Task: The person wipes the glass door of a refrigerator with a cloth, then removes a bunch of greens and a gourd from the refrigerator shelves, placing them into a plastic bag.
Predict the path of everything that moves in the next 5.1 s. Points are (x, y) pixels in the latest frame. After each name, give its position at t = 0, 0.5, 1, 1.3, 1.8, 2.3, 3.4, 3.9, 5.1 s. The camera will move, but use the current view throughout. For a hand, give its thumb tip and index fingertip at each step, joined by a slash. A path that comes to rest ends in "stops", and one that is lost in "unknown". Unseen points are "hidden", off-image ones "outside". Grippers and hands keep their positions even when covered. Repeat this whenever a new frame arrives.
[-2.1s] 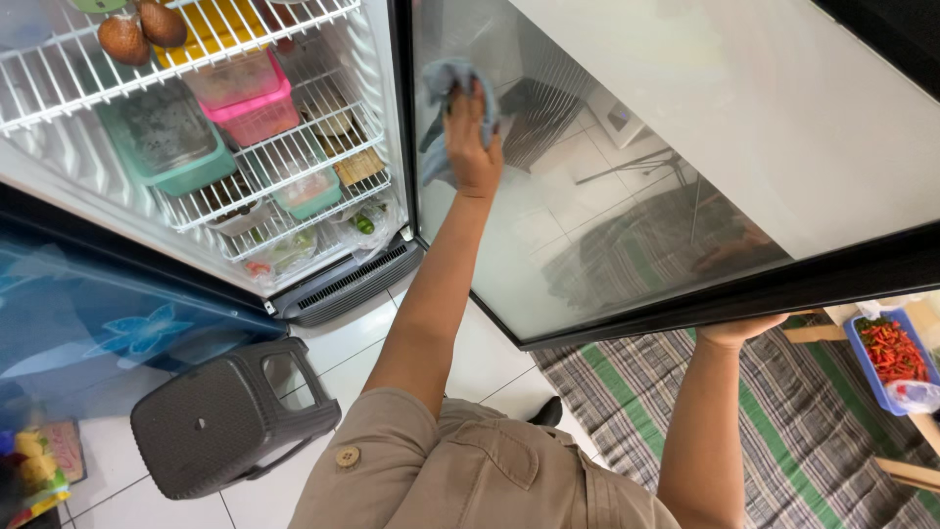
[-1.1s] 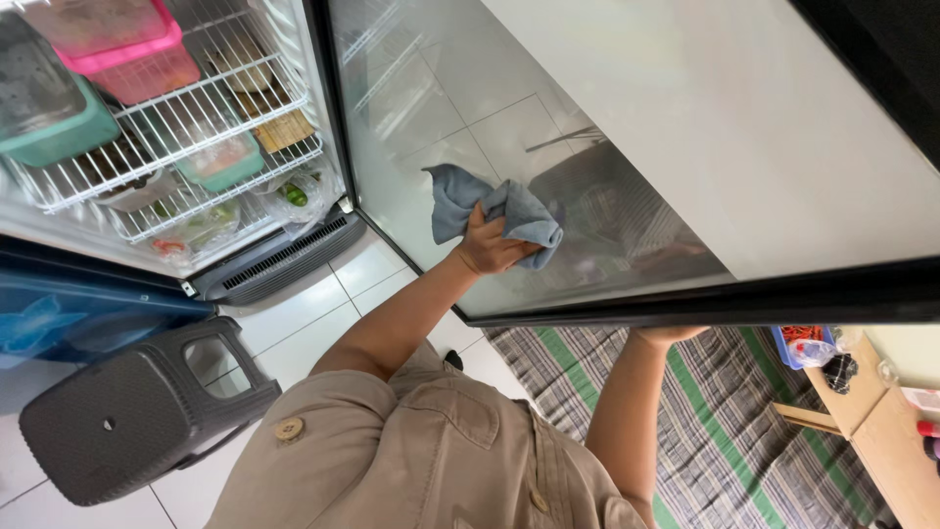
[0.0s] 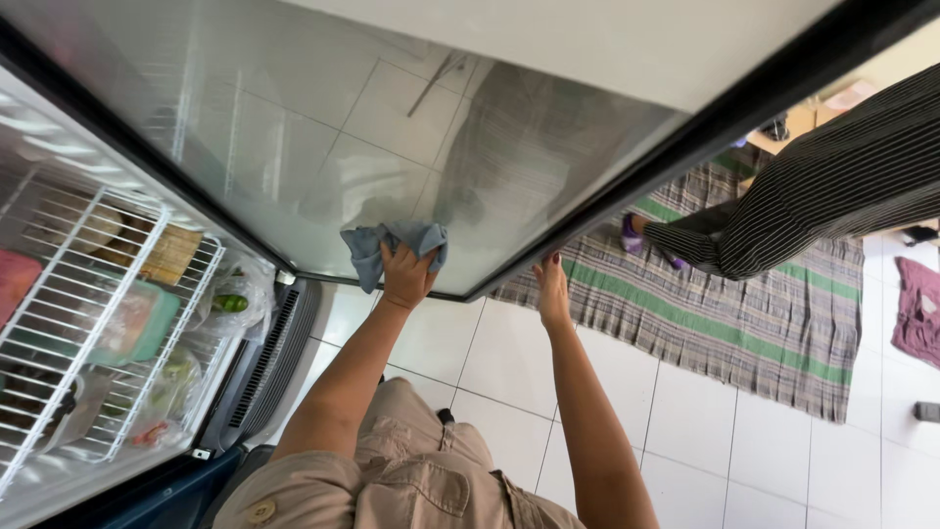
blue-grey cleaning cloth: (394, 250) (383, 254) (385, 259) (386, 264) (397, 243) (426, 250) (479, 262) (459, 280) (403, 249)
black-framed glass refrigerator door: (433, 140) (400, 155) (398, 175) (394, 182) (393, 193) (396, 200) (391, 221) (417, 219) (423, 209)
left hand: (440, 257)/(438, 241) (426, 262)/(425, 247) (424, 263)/(423, 252) (415, 281)/(419, 265) (430, 271)/(419, 245) unknown
right hand: (558, 253)/(549, 235) (526, 259)/(520, 240) (527, 259)/(519, 244) (526, 259)/(517, 244) (520, 254)/(511, 243) (516, 254)/(505, 244) (512, 278)/(500, 264) (514, 274)/(504, 262) (519, 259)/(513, 239)

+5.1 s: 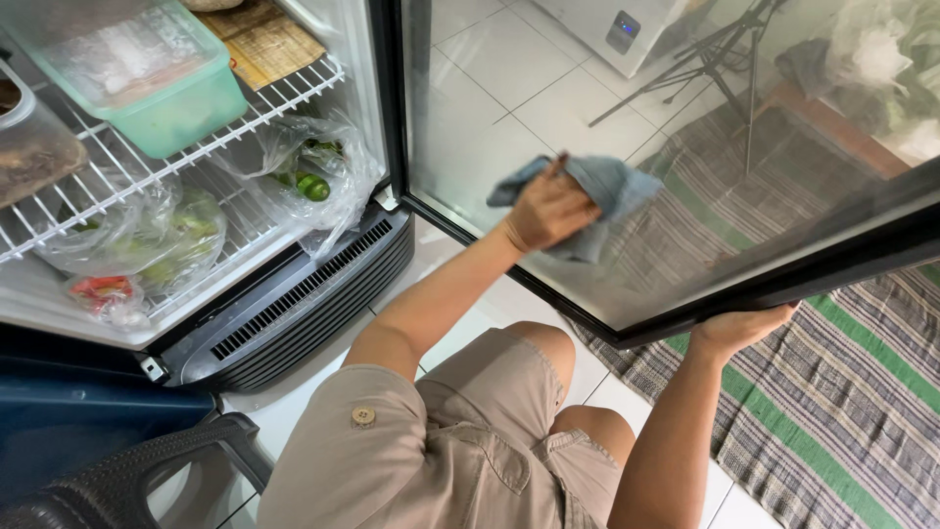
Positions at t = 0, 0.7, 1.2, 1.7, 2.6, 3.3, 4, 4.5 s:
blue-grey cleaning cloth: (585, 195) (437, 201) (509, 197) (485, 116) (734, 171) (589, 322) (436, 52) (668, 242)
black-framed glass refrigerator door: (632, 162) (630, 165) (633, 168) (633, 178) (590, 167) (599, 152) (650, 147) (640, 148)
left hand: (585, 209)/(592, 210) (448, 191)/(427, 157) (535, 216)/(531, 183) (503, 136)/(490, 97) (699, 198)/(724, 188) (595, 335)/(607, 338) (421, 13)/outside (676, 264)/(710, 263)
right hand: (788, 298)/(783, 262) (789, 302)/(766, 258) (790, 303)/(770, 260) (786, 303)/(771, 266) (773, 308)/(752, 287) (781, 313)/(760, 280) (776, 294)/(762, 272) (780, 298)/(782, 261)

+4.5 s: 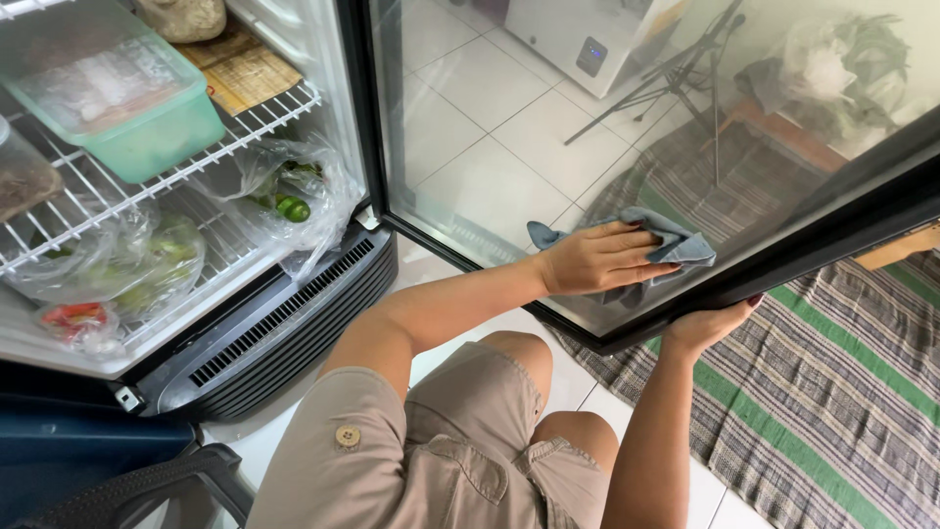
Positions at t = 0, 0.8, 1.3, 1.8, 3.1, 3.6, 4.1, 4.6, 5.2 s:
blue-grey cleaning cloth: (639, 247) (409, 226) (576, 146) (631, 285) outside (373, 77) outside outside (430, 80)
black-framed glass refrigerator door: (609, 162) (609, 172) (613, 152) (596, 106) stops
left hand: (648, 267)/(678, 264) (418, 226)/(398, 199) (610, 196)/(655, 163) (649, 301)/(679, 274) (401, 238)/(392, 209) (327, 128)/(313, 97) (375, 183)/(370, 157) (382, 180)/(369, 152) (411, 188)/(398, 161)
right hand: (750, 297)/(749, 262) (751, 304)/(744, 267) (742, 299)/(735, 270) (618, 341)/(683, 319) outside (378, 90)/(351, 64) outside outside (452, 117)/(440, 97)

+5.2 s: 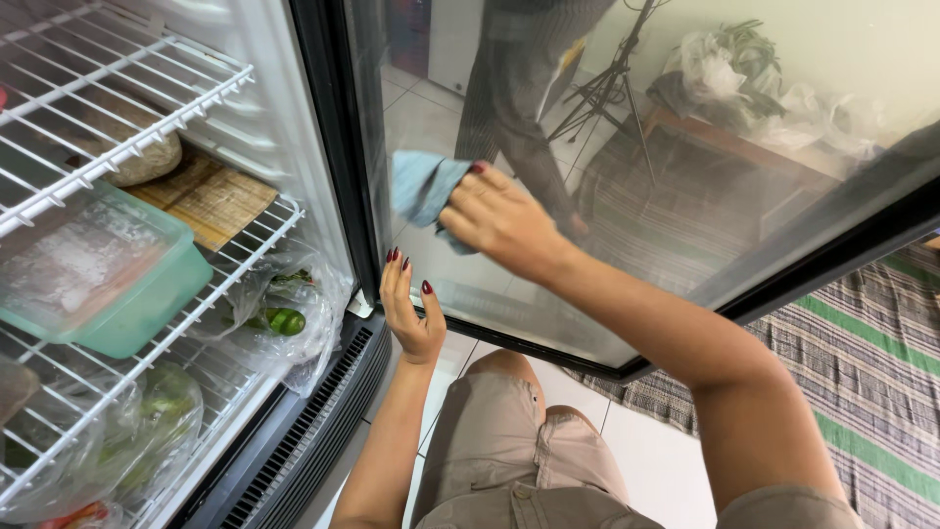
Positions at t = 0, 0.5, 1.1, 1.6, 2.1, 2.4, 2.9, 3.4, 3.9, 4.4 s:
blue-grey cleaning cloth: (436, 191) (610, 165) (881, 173) (543, 260) (381, 142) (365, 239) (386, 291) (430, 347) (443, 368) (445, 371)
left hand: (422, 285)/(406, 263) (441, 293)/(428, 271) (465, 293)/(457, 271) (421, 299)/(411, 278) (355, 331)/(340, 310) (315, 360)/(296, 341) (342, 383)/(329, 360) (271, 338)/(196, 351) (306, 299)/(303, 273) (276, 315)/(283, 296)
right hand: (464, 220)/(450, 205) (592, 224)/(595, 204) (856, 184)/(936, 157) (558, 280)/(543, 269) (381, 178)/(360, 156) (369, 261)/(350, 248) (397, 310)/(384, 299) (435, 349)/(416, 327) (440, 365)/(427, 338) (443, 369)/(430, 341)

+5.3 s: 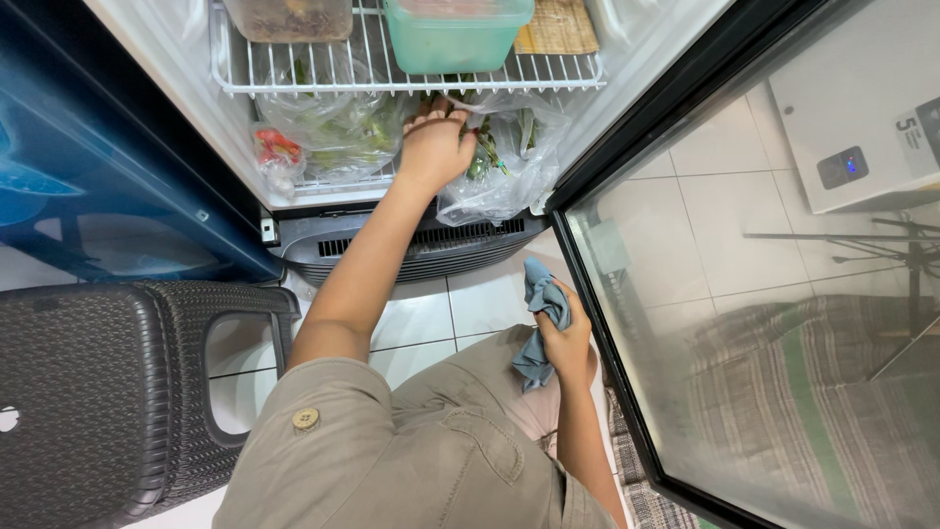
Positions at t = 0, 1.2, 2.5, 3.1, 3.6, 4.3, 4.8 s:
bunch of leafy greens: (482, 143) (477, 147) (481, 137) (498, 129) (492, 138) (458, 148) (416, 183)
left hand: (468, 140)/(465, 115) (465, 115)/(501, 97) (481, 80)/(462, 57) (522, 76)/(512, 59) (525, 118)/(517, 98) (433, 120)/(447, 111) (388, 145)/(407, 150)
right hand: (540, 313)/(551, 281) (541, 286)/(557, 261) (528, 291)/(542, 268) (527, 297)/(541, 274) (528, 297)/(541, 274) (528, 296)/(541, 276) (523, 307)/(535, 286)

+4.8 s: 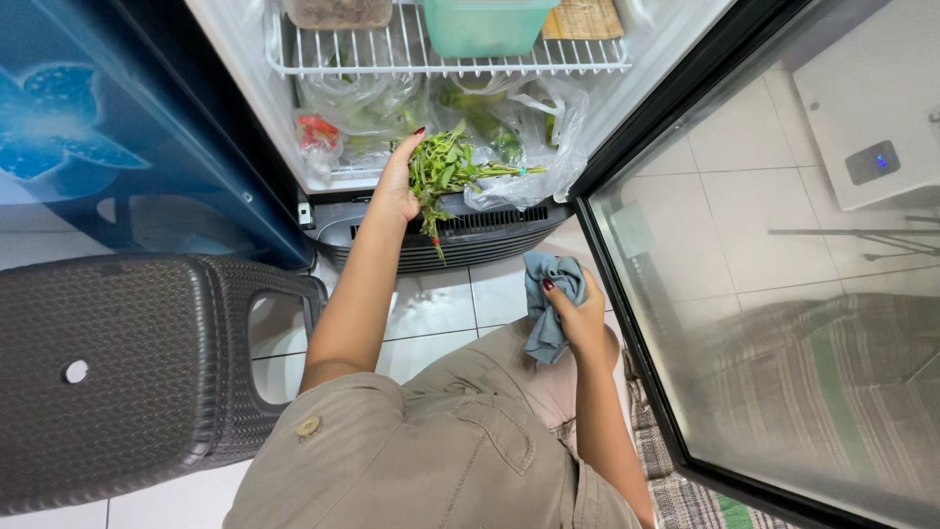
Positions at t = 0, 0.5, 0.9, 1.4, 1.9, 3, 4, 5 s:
blue-grey cleaning cloth: (551, 298) (563, 320) (493, 278) (470, 262) (387, 261) hidden hidden hidden
bunch of leafy greens: (445, 168) (427, 204) (387, 227) (383, 197) (177, 270) hidden hidden hidden
left hand: (420, 131)/(437, 137) (393, 164)/(413, 167) (346, 199)/(370, 194) (332, 163)/(361, 165) outside/(54, 233) unknown
right hand: (548, 287)/(559, 267) (563, 299)/(575, 274) (473, 270)/(471, 232) (452, 245)/(460, 216) (354, 173)/(345, 177) unknown

